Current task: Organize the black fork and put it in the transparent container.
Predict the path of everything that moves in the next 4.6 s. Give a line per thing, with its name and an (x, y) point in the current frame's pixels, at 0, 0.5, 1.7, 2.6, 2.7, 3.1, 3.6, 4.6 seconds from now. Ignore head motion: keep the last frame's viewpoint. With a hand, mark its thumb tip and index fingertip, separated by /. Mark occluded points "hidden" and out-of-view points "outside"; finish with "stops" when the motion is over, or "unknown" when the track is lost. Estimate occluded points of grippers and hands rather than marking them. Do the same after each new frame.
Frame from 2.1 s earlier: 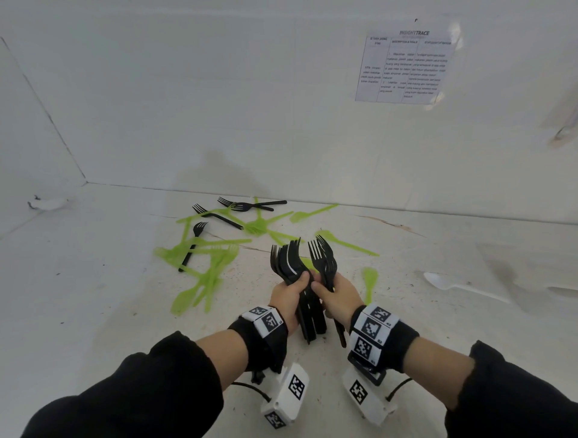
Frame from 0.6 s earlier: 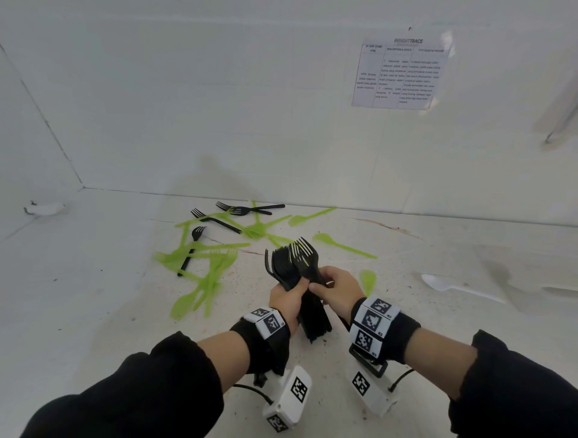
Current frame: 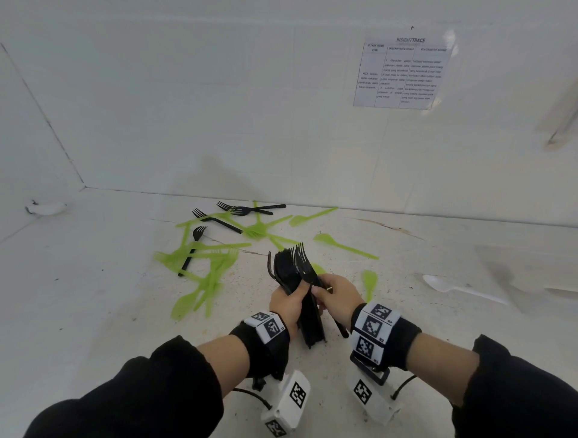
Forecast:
left hand: (309, 279)/(312, 281) (309, 281)/(307, 280) (310, 284)/(309, 282) (304, 283)/(312, 278) (304, 285)/(311, 279) (306, 286)/(312, 282) (305, 284)/(314, 282) (301, 289)/(316, 285)
right hand: (313, 287)/(305, 284) (312, 287)/(308, 270) (326, 268)/(323, 261) (316, 284)/(318, 272) (315, 285)/(319, 273) (316, 286)/(318, 273) (309, 285)/(313, 279) (306, 296)/(306, 286)

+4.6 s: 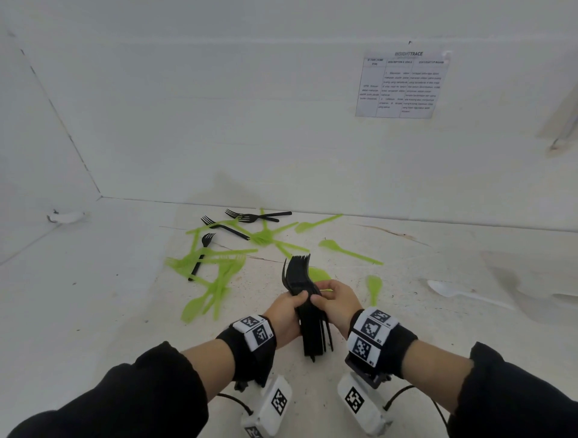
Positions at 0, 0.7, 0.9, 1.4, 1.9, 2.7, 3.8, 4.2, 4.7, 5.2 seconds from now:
stack of black forks: (307, 304) (304, 319) (304, 319) (283, 304) (249, 294) (250, 280) (246, 294) (238, 290) (242, 294) (260, 298)
black plastic fork: (225, 228) (225, 228) (225, 228) (225, 228) (225, 228) (225, 228) (228, 220) (213, 226) (244, 197) (283, 252)
black plastic fork: (252, 216) (252, 216) (252, 216) (252, 216) (252, 216) (252, 214) (227, 219) (212, 225) (243, 193) (283, 246)
black plastic fork: (266, 216) (266, 216) (266, 216) (266, 216) (266, 216) (260, 217) (230, 221) (216, 227) (247, 201) (288, 255)
left hand: (306, 293)/(320, 290) (302, 319)/(324, 310) (300, 320)/(322, 308) (282, 291)/(301, 291) (256, 274)/(264, 276) (255, 268)/(259, 268) (251, 279)/(257, 278) (244, 280)/(249, 279) (247, 282)/(250, 280) (270, 282)/(270, 282)
right hand: (310, 301)/(310, 290) (305, 318)/(303, 299) (303, 318)/(303, 298) (277, 308)/(277, 284) (260, 264)/(255, 254) (259, 217)/(259, 218) (219, 226)/(228, 231) (205, 236)/(217, 239) (228, 196)/(236, 195) (268, 254)/(272, 245)

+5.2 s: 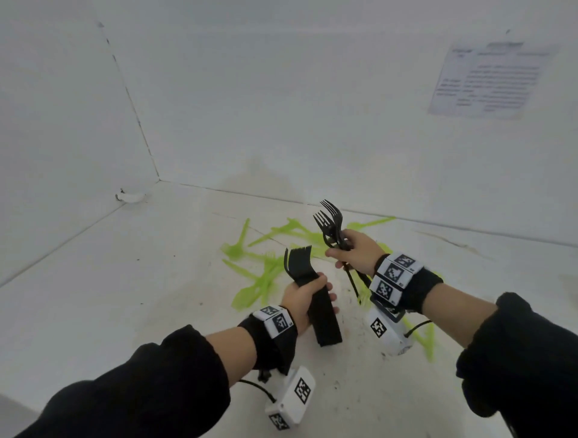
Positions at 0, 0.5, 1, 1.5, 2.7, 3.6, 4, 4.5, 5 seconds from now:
stack of black forks: (315, 295) (344, 274) (366, 276) (412, 291) (442, 307) (437, 313) (461, 316) outside outside
black plastic fork: (341, 251) (369, 268) (387, 275) (438, 296) hidden hidden hidden hidden hidden
black plastic fork: (343, 246) (372, 264) (398, 273) (453, 290) hidden hidden hidden hidden hidden
black plastic fork: (345, 255) (371, 271) (393, 280) (450, 303) hidden hidden hidden hidden hidden
left hand: (327, 281)/(327, 281) (361, 264)/(362, 268) (386, 267)/(384, 268) (429, 277)/(427, 281) (454, 287)/(447, 291) (452, 296)/(445, 294) (471, 297)/(462, 299) outside outside
right hand: (326, 252)/(330, 243) (358, 274)/(355, 273) (379, 268)/(379, 265) (434, 276)/(429, 279) (476, 299)/(473, 287) (458, 292)/(449, 284) (486, 309)/(475, 293) outside outside

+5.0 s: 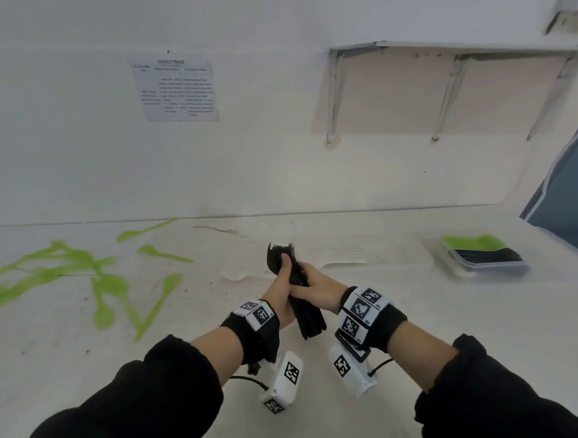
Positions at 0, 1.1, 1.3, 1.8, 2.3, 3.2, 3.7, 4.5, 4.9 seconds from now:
stack of black forks: (297, 290) (276, 284) (287, 275) (350, 237) (339, 260) (335, 266) stops
left hand: (290, 252)/(313, 267) (257, 246)/(276, 257) (277, 242)/(289, 246) (336, 284)/(291, 238) (328, 282)/(291, 236) (325, 284)/(291, 238) stops
right hand: (285, 287)/(288, 267) (262, 298)/(270, 257) (281, 279)/(283, 249) (355, 250)/(339, 228) (349, 264)/(324, 253) (327, 253)/(319, 258) (346, 268)/(332, 263) (345, 269)/(336, 269) (356, 265)/(351, 269)

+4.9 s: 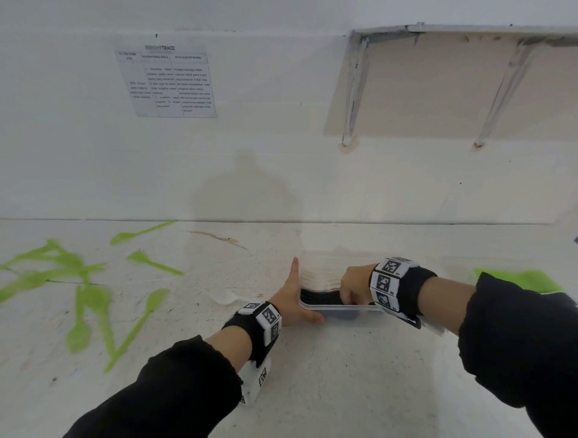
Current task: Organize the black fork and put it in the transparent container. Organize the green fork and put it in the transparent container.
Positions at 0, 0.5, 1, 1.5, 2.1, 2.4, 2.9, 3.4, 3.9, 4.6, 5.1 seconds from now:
black plastic fork: hidden hidden (350, 274) (338, 272) (339, 249) (333, 261) (338, 266) (335, 274) (336, 274) (326, 266) (353, 262)
left hand: (322, 320)/(291, 260) (322, 320)/(291, 260) (325, 319)/(291, 259) (324, 320)/(291, 259) (325, 319)/(291, 258) (328, 318)/(291, 256) (333, 320)/(293, 257) (329, 317)/(293, 257) (328, 318)/(292, 257) (296, 305)/(271, 266) (72, 336)/(70, 324)
right hand: (363, 300)/(358, 302) (354, 301)/(342, 299) (340, 271)/(330, 267) (327, 269)/(322, 265) (338, 242)/(328, 212) (349, 260)/(353, 244) (367, 273)/(362, 265) (360, 271)/(354, 261) (364, 276)/(360, 259) (307, 262)/(305, 266) (176, 300)/(182, 304)

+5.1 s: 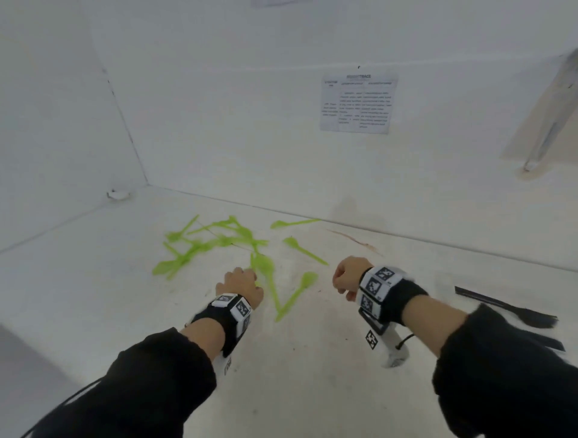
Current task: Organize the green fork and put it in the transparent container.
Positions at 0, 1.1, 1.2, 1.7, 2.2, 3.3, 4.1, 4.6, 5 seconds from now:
green plastic fork: (297, 294) (286, 267) (288, 266) (309, 282) (308, 255) hidden hidden hidden hidden
bunch of green forks: hidden hidden hidden (213, 244) (217, 241) (213, 257) (195, 251) (171, 256) (158, 246)
left hand: (258, 285)/(254, 276) (212, 248)/(210, 245) (205, 243)/(203, 242) (216, 245)/(217, 236) (216, 240)/(217, 231) (218, 251)/(220, 258) (194, 240)/(206, 239) (172, 251)/(179, 251) (155, 239)/(165, 238)
right hand: (336, 281)/(337, 286) (282, 276)/(287, 276) (285, 275)/(290, 274) (303, 281)/(307, 287) (306, 250)/(307, 257) (236, 238)/(241, 235) (205, 234)/(212, 234) (172, 247)/(180, 242) (156, 243)/(154, 238)

